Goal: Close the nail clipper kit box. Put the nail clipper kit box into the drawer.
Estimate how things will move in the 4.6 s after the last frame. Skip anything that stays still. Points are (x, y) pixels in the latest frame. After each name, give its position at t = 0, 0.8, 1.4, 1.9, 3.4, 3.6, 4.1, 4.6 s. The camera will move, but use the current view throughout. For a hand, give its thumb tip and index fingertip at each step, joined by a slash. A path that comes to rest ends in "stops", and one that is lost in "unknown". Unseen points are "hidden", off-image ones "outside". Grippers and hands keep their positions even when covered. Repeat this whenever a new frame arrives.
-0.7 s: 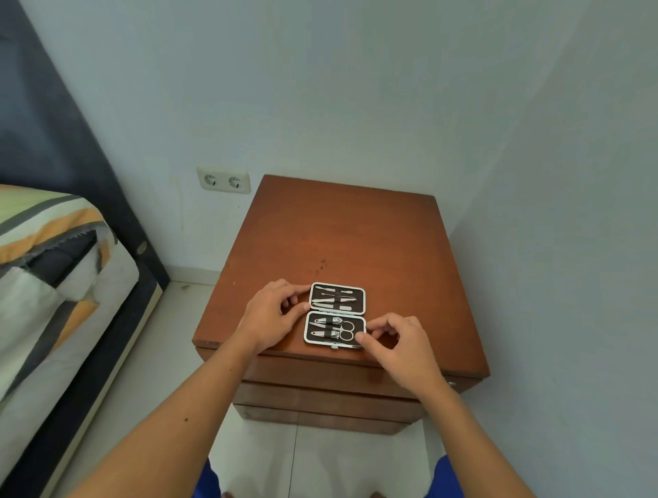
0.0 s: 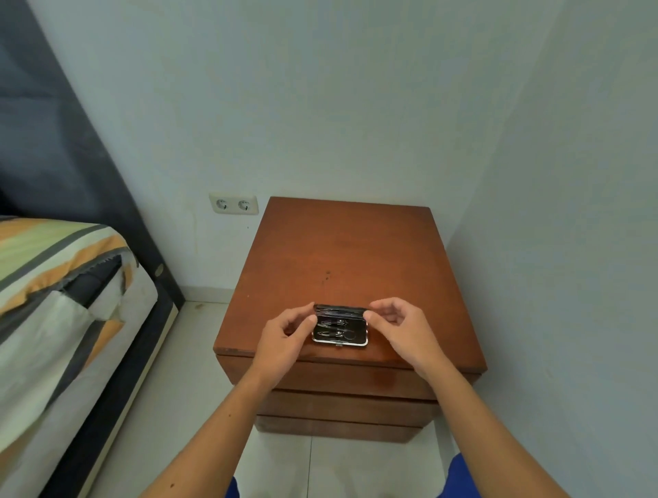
checkered nail clipper kit box: (340, 325) (340, 332) (339, 332) (341, 334) (341, 334) (341, 334) (340, 335) (342, 364)
wooden nightstand drawer with lock: (342, 378) (342, 378) (342, 378) (342, 378) (346, 469) (341, 471) stops
left hand: (311, 317)/(315, 304) (329, 337)/(324, 315) (326, 336)/(317, 310) (260, 350)/(214, 326) (215, 466)/(182, 444) (240, 424)/(213, 393) (303, 330)/(292, 297) (306, 323)/(295, 292)
right hand: (367, 315)/(371, 308) (354, 337)/(353, 326) (359, 345)/(356, 324) (436, 382)/(472, 359) (472, 490)/(516, 450) (436, 444)/(465, 399) (351, 360)/(351, 311) (350, 393)/(346, 343)

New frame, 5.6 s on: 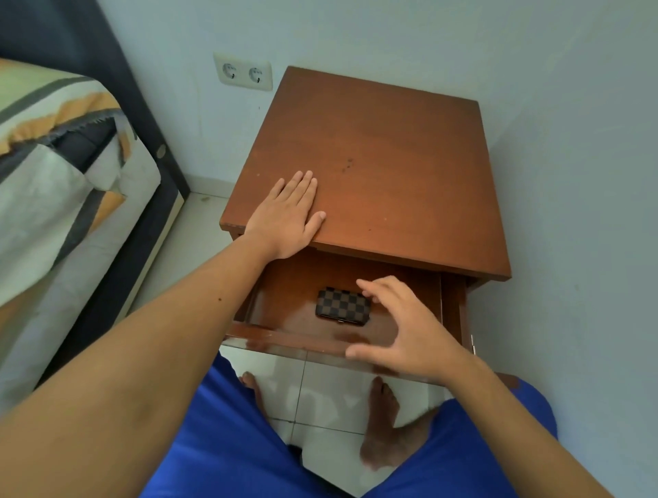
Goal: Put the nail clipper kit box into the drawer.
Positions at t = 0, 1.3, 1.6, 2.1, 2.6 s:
left hand: (324, 208)/(314, 177) (323, 208)/(313, 176) (323, 208)/(313, 176) (323, 207)/(314, 175) (316, 231)/(313, 205)
right hand: (349, 349)/(358, 281) (366, 262)/(390, 251) (386, 215)/(404, 194) (388, 215)/(407, 191) (389, 266)/(397, 232)

